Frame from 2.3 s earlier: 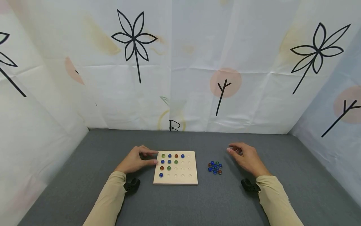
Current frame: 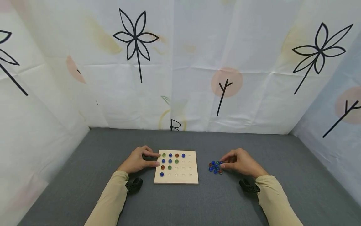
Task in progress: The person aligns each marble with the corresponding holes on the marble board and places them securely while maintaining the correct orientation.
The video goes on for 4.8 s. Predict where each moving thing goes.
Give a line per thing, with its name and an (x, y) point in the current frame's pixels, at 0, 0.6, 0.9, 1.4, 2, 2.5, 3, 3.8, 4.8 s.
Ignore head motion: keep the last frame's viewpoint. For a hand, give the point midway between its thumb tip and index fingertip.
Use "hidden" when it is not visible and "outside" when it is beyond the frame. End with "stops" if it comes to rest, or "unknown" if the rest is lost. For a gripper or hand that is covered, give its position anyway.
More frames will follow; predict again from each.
blue glass marble: (221, 163) (216, 158) (211, 160) (204, 164) (190, 171) (178, 171) (172, 172) (170, 173) (169, 174)
right hand: (220, 165) (216, 161) (211, 164) (203, 167) (189, 174) (177, 175) (170, 175) stops

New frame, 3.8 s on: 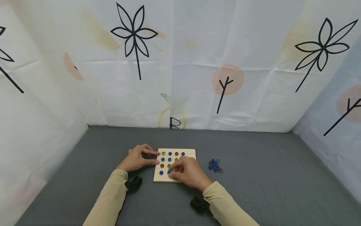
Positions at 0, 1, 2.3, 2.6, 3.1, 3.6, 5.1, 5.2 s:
right hand: (168, 174) (167, 175) (191, 170) (201, 168) (217, 167) (220, 172) stops

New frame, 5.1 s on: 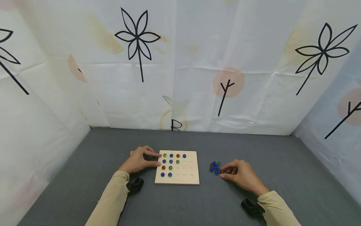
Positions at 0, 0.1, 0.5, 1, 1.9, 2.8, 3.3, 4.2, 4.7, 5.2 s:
red glass marble: (222, 171) (222, 171) (222, 169) (221, 167) (212, 166) (193, 162) (184, 163) (179, 166) stops
right hand: (220, 176) (220, 175) (221, 172) (220, 170) (211, 170) (191, 166) (182, 166) (177, 169) stops

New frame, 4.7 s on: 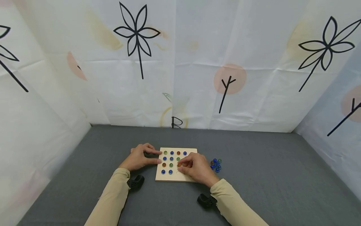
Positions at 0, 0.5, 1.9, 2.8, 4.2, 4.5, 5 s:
right hand: (177, 167) (176, 167) (180, 165) (199, 160) (217, 174) stops

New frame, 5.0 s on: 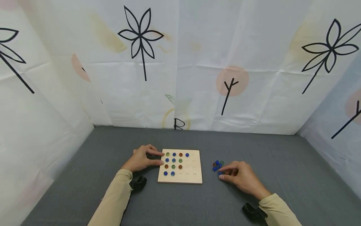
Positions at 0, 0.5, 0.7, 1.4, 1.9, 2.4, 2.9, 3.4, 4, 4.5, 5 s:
blue glass marble: (221, 173) (218, 169) (213, 167) (194, 163) (190, 168) (183, 172) (181, 174) stops
right hand: (219, 176) (216, 172) (211, 170) (193, 166) (188, 171) (182, 174) (179, 177) (178, 177) (179, 176) (180, 176) (196, 164)

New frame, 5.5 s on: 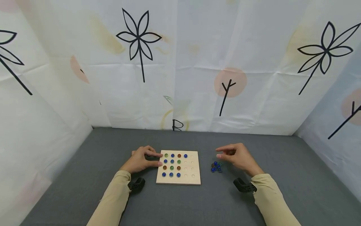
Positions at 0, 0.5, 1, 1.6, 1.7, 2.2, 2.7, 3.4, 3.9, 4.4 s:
green glass marble: (220, 163) (220, 163) (221, 162) (221, 161) (221, 159) (217, 156) (210, 157) (191, 156) (189, 158) (187, 161)
right hand: (217, 155) (222, 160) (220, 165) (220, 163) (220, 161) (216, 158) (209, 159) (190, 159) (188, 161) (185, 164)

